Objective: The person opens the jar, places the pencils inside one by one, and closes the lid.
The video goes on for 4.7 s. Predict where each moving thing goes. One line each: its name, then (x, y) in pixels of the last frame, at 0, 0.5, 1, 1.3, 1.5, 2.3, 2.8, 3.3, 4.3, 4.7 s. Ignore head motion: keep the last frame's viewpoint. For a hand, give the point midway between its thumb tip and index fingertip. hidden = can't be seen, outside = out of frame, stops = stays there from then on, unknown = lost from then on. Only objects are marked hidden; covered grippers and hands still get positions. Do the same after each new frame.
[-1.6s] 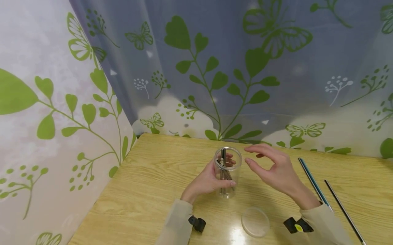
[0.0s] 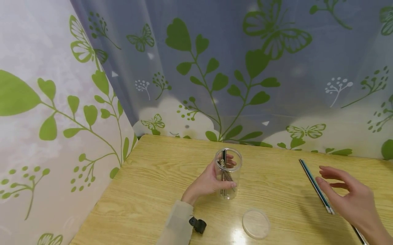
dark blue striped pencil: (355, 229) (355, 229) (355, 229) (355, 229) (355, 229) (344, 212) (349, 209) (352, 198) (350, 172) (352, 160)
right hand: (312, 169) (326, 175) (332, 181) (332, 191) (332, 193) (330, 198) (336, 193) (337, 178) (346, 159) (345, 149)

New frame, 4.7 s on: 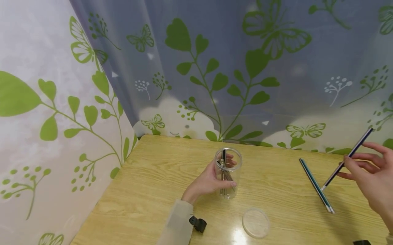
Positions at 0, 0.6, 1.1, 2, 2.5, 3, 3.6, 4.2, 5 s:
dark blue striped pencil: (348, 159) (336, 138) (319, 130) (285, 123) (268, 124) (249, 130) (237, 140) (230, 151) (225, 168)
right hand: (345, 148) (335, 132) (320, 123) (293, 112) (276, 113) (256, 118) (242, 126) (234, 133) (223, 147)

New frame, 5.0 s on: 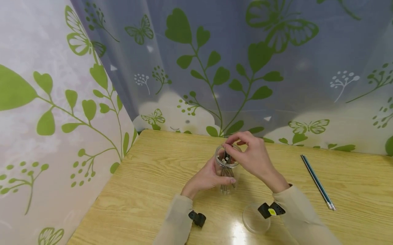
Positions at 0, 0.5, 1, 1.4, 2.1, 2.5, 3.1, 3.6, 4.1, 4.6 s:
right hand: (224, 144) (225, 145) (225, 145) (226, 145) (225, 145) (230, 142) (245, 147) (260, 152) (279, 159) (293, 160)

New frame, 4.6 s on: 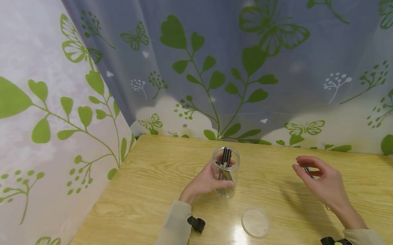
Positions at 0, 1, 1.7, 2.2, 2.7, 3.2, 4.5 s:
teal pencil: (309, 174) (309, 174) (318, 184) (319, 187) (321, 188) (323, 188) (323, 176)
right hand: (290, 161) (302, 165) (306, 172) (306, 175) (306, 175) (309, 173) (316, 162)

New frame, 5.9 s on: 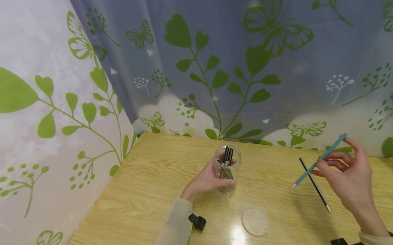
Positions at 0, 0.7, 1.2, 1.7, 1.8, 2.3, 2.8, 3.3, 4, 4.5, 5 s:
teal pencil: (319, 161) (309, 151) (301, 142) (290, 135) (287, 134) (273, 130) (257, 133) (244, 136) (237, 142) (230, 153) (227, 162)
right hand: (323, 147) (318, 137) (315, 127) (306, 121) (303, 120) (289, 118) (271, 119) (253, 122) (242, 127) (236, 135) (231, 142)

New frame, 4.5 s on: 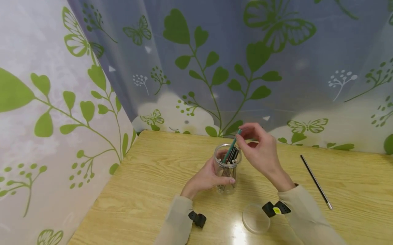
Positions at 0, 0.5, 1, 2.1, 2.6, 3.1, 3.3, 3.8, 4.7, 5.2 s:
teal pencil: (230, 151) (227, 160) (228, 162) (229, 164) stops
right hand: (236, 133) (231, 140) (232, 141) (233, 144) (233, 146) (234, 145) (233, 144) (238, 144) (272, 154) (286, 156)

